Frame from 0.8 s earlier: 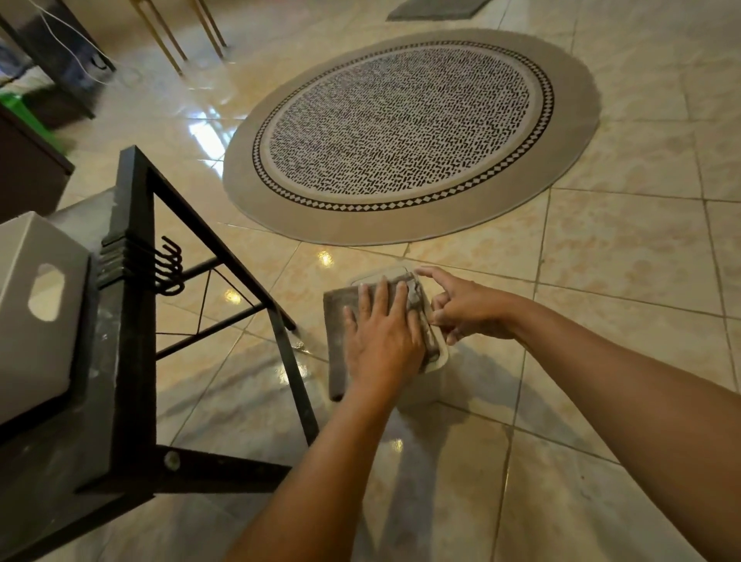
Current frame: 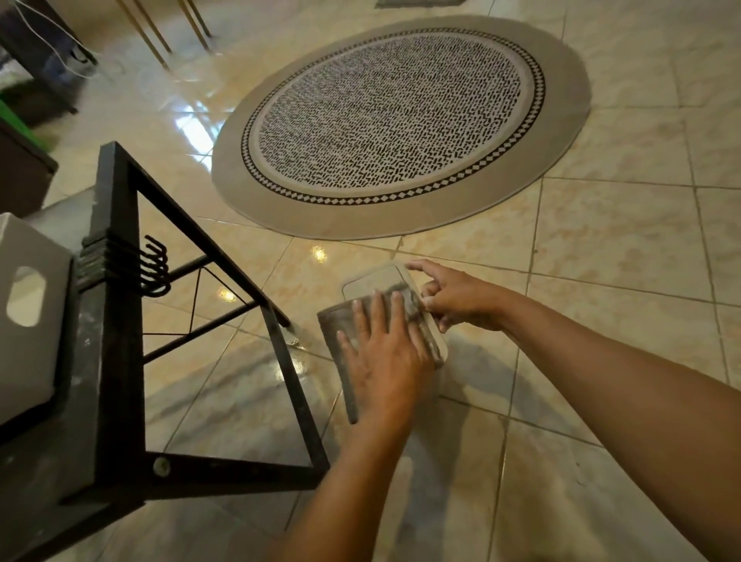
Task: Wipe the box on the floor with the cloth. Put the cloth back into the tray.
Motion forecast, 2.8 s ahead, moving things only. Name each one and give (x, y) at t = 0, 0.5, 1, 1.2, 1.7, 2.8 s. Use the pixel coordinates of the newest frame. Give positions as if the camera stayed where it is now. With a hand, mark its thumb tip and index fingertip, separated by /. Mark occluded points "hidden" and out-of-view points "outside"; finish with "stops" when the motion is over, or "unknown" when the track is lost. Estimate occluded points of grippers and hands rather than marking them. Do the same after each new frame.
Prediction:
grey folded cloth: (373, 348) (378, 334) (391, 330) (395, 329) (393, 251) outside
left hand: (417, 323)/(392, 287) (418, 308)/(393, 273) (433, 290)/(405, 258) (362, 312)/(344, 331) (377, 217)/(372, 211) outside
right hand: (427, 307)/(405, 264) (438, 318)/(413, 273) (442, 321)/(418, 272) (439, 326)/(417, 276) (397, 211)/(395, 205) outside

